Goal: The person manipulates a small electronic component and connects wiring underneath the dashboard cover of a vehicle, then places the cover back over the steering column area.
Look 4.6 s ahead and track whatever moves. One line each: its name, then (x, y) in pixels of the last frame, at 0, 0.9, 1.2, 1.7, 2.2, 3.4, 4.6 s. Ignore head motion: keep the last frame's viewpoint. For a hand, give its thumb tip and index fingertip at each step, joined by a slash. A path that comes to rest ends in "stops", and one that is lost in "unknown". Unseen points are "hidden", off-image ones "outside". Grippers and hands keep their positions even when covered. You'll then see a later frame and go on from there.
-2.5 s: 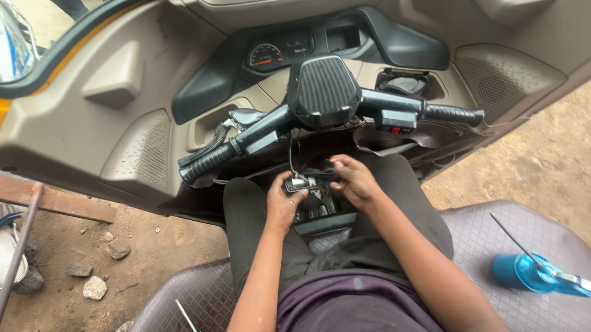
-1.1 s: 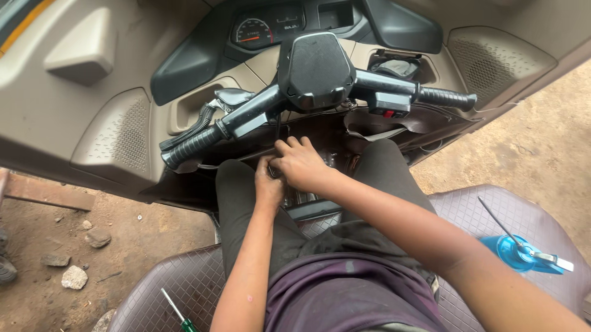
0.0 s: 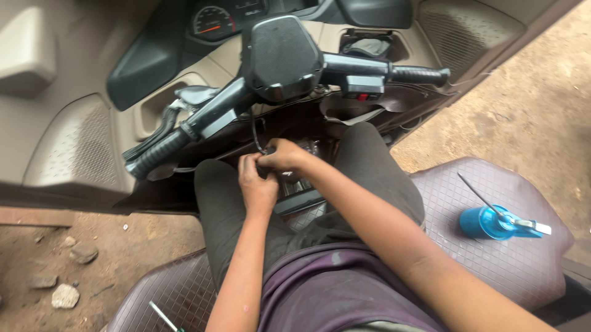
dark cloth rag: hidden hidden hidden (279, 156) (306, 150) hidden hidden
left hand: (271, 169)/(261, 156) (284, 169)/(270, 160) (285, 170)/(270, 161) (280, 169)/(267, 158) (281, 169)/(269, 158) (266, 170)/(257, 157) (269, 169)/(260, 154)
right hand: (261, 162)/(267, 153) (265, 172)/(270, 154) (266, 171)/(270, 155) (277, 164)/(265, 147) (303, 129)/(293, 122) (274, 173)/(262, 167) (274, 160)/(268, 158)

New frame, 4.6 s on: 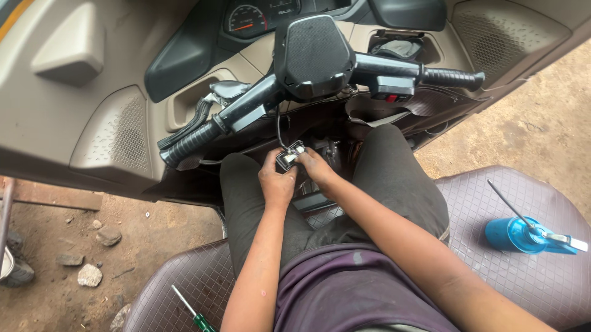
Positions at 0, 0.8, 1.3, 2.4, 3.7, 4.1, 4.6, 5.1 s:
black wired handlebar switch unit: (290, 157) (285, 134) (273, 107) (275, 112) (263, 108) (268, 102) (271, 104) (267, 108)
dark cloth rag: hidden (319, 136) (287, 172) (288, 159) (280, 160) (284, 164) (282, 146) (287, 144)
left hand: (294, 165)/(286, 150) (264, 129)/(286, 148) (247, 109)/(274, 142) (262, 108)/(272, 136) (269, 125)/(258, 100) (267, 118)/(257, 91) (267, 119)/(252, 93) (272, 123)/(255, 97)
right hand: (299, 157)/(292, 155) (315, 128)/(318, 127) (286, 125)/(275, 102) (295, 132)/(284, 116) (269, 107)/(267, 97) (268, 115)/(269, 104) (279, 130)/(279, 121) (283, 121)/(280, 108)

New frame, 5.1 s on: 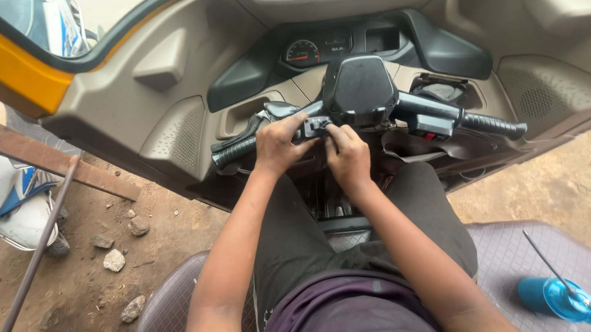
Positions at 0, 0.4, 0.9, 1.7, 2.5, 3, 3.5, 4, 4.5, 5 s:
black wired handlebar switch unit: (314, 127) (322, 126) (318, 127) (319, 129) (307, 133) (319, 130) (307, 122) (302, 115) (303, 108) (304, 113)
dark cloth rag: (327, 161) (322, 177) (329, 160) (328, 168) (323, 170) (334, 171) (328, 170) (329, 190) (337, 176) (325, 167)
left hand: (316, 141)/(305, 116) (309, 134)/(309, 114) (318, 137)/(310, 114) (315, 142)/(309, 117) (314, 142)/(307, 119) (319, 142)/(307, 118) (315, 136)/(295, 124) (313, 120)/(290, 120) (311, 121)/(297, 92) (308, 139)/(312, 91)
right hand: (327, 141)/(326, 128) (315, 144)/(311, 131) (328, 133)/(333, 132) (333, 148)/(330, 135) (316, 129)/(312, 120) (338, 141)/(338, 128) (322, 130)/(318, 113) (317, 111)/(321, 106) (322, 115)/(322, 105) (316, 119)/(315, 110)

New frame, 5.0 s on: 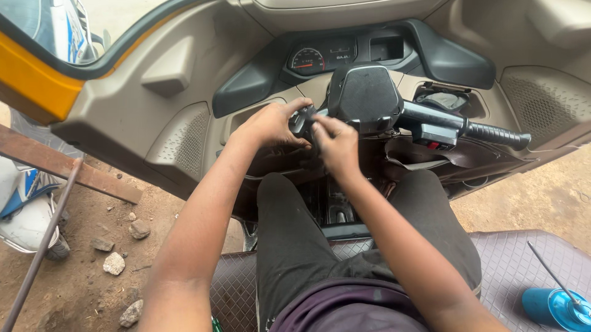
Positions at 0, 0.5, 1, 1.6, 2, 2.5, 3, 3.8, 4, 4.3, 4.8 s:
black wired handlebar switch unit: (303, 123) (299, 118) (297, 124) (297, 121) (299, 124) (297, 127) (286, 133) (292, 140) (297, 152) (306, 159) (307, 139)
dark cloth rag: (323, 175) (315, 192) (307, 178) (321, 186) (326, 170) (299, 161) (302, 170) (313, 182) (353, 204) (377, 220) (333, 166)
left hand: (307, 148)/(311, 101) (300, 141)/(310, 99) (302, 143)/(307, 103) (303, 147)/(304, 101) (304, 150)/(310, 104) (299, 146)/(306, 104) (295, 148)/(288, 109) (304, 152)/(292, 115) (301, 166)/(294, 123) (305, 179)/(291, 143) (300, 149)/(304, 147)
right hand: (314, 128)/(313, 119) (305, 123)/(304, 113) (309, 115)/(309, 106) (308, 106)/(306, 101) (310, 129)/(302, 122) (304, 152)/(294, 148) (298, 121)/(296, 120) (315, 166)/(307, 162) (365, 180)/(360, 176) (397, 194)/(390, 191) (335, 126)/(335, 118)

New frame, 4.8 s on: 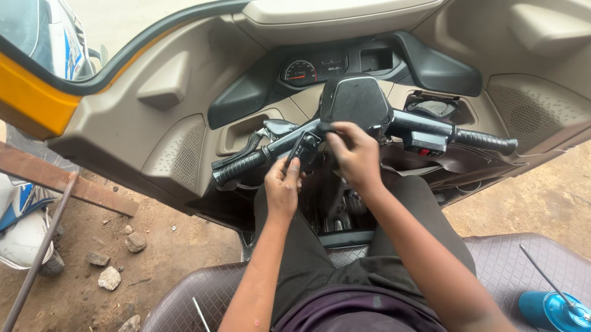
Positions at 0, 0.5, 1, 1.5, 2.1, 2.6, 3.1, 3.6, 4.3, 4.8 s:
black wired handlebar switch unit: (304, 149) (295, 137) (304, 135) (306, 135) (301, 141) (301, 150) (298, 148) (305, 152) (312, 156) (309, 157)
dark cloth rag: (330, 175) (319, 173) (316, 183) (311, 184) (313, 177) (334, 163) (314, 174) (307, 184) (328, 177) (318, 190)
left hand: (297, 159)/(301, 157) (301, 149)/(290, 129) (304, 153)/(294, 130) (302, 153)/(293, 129) (306, 159)/(297, 132) (297, 162)/(288, 139) (292, 164)/(286, 140) (290, 165)/(291, 144) (297, 170)/(300, 147) (298, 166)/(303, 154)
right hand: (331, 137)/(331, 129) (309, 130)/(306, 120) (325, 136)/(322, 127) (315, 167)/(309, 155) (306, 140)/(321, 126) (330, 149)/(336, 152) (306, 151)/(310, 146) (309, 165)/(308, 152) (338, 157)/(336, 150) (318, 168)/(312, 159)

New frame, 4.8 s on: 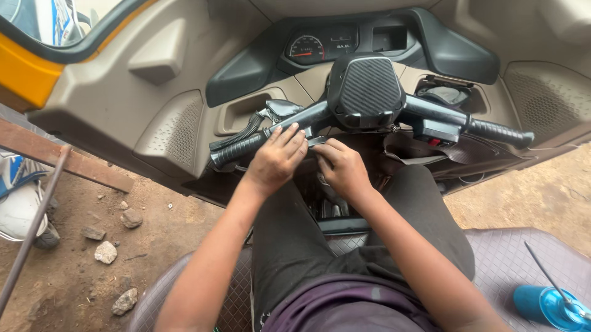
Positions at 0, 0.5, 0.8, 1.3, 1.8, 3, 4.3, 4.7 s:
right hand: (320, 158)/(315, 147) (326, 157)/(321, 147) (331, 158)/(328, 149) (335, 168)/(331, 161) (319, 143)/(327, 144) (323, 136)/(332, 150) (325, 163)/(317, 150) (315, 155)/(311, 142)

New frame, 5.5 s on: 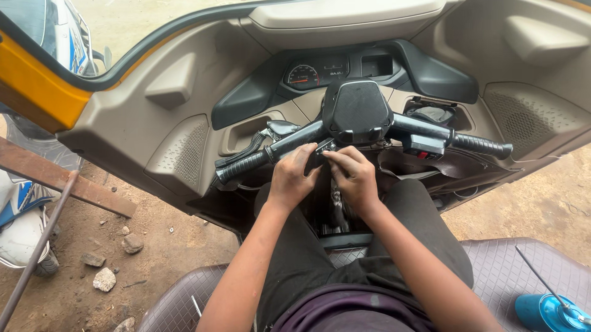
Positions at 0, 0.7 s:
right hand: (331, 163)/(326, 152) (336, 173)/(331, 167)

